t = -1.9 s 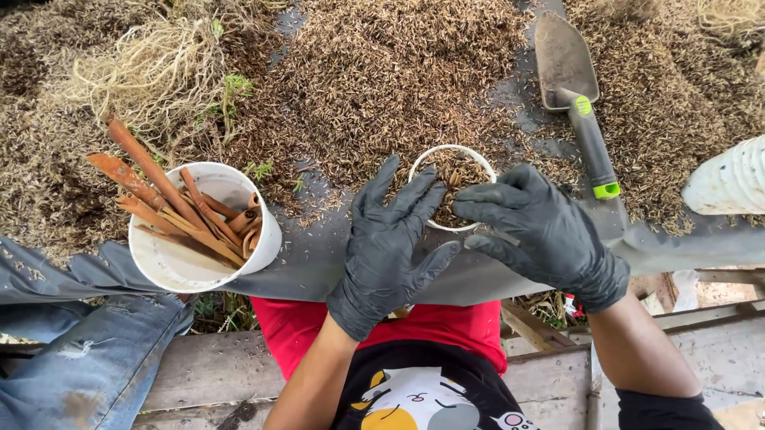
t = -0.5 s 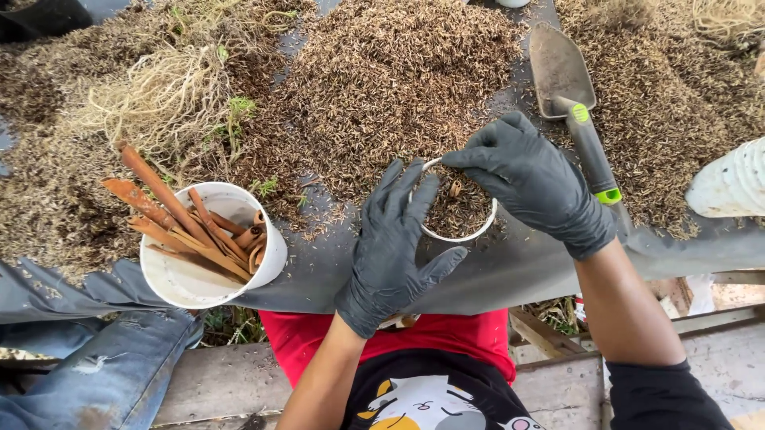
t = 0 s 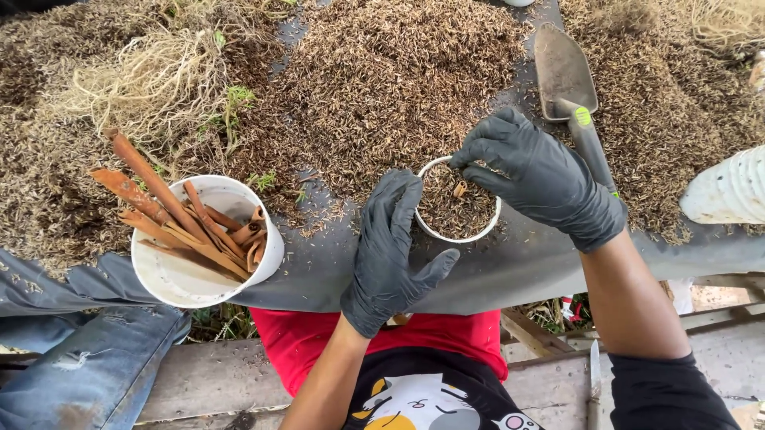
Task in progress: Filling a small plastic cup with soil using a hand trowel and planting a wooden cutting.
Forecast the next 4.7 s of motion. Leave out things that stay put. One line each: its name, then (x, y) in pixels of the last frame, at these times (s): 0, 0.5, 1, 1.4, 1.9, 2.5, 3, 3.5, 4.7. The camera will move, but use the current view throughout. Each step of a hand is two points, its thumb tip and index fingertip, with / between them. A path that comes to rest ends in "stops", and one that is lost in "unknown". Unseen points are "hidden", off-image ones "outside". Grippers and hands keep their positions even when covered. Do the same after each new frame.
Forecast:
right hand: (460, 172)/(450, 161) (467, 172)/(456, 165) (468, 177)/(466, 170) (475, 172)/(460, 168) (480, 159)/(455, 163) (465, 170)/(453, 162) (477, 153)/(469, 152) (477, 160)/(480, 166) (479, 182)/(496, 184)

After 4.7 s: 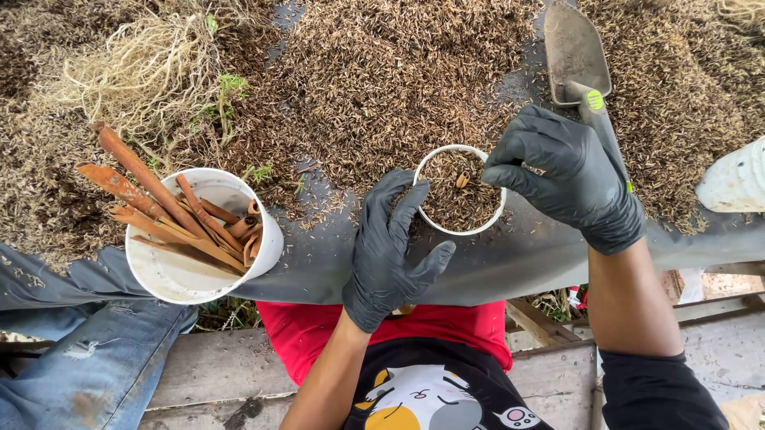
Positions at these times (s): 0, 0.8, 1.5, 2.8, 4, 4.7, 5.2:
left hand: (449, 237)/(424, 185) (446, 240)/(421, 186) (446, 240)/(420, 188) (452, 236)/(440, 184) (471, 233)/(460, 162) (475, 229)/(468, 165) (470, 251)/(459, 185)
right hand: (482, 174)/(501, 175) (483, 134)/(472, 134) (462, 159)/(444, 164) (491, 146)/(494, 148) (486, 228)/(473, 185) (479, 219)/(470, 181) (494, 226)/(484, 181)

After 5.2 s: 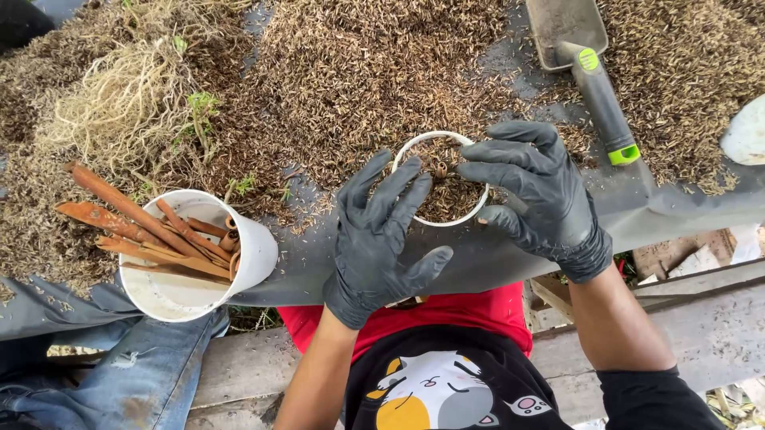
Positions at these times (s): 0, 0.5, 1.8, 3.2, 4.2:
hand trowel with grey and green handle: (583, 60) (583, 60) (583, 60) (622, 46) (481, 59)
left hand: (450, 243)/(427, 177) (450, 249)/(433, 183) (425, 232)/(417, 192) (453, 242)/(434, 183) (452, 227)/(392, 160)
right hand: (475, 214)/(460, 167) (483, 222)/(467, 171) (509, 177)/(519, 176) (574, 92)/(600, 40) (397, 73)/(392, 53)

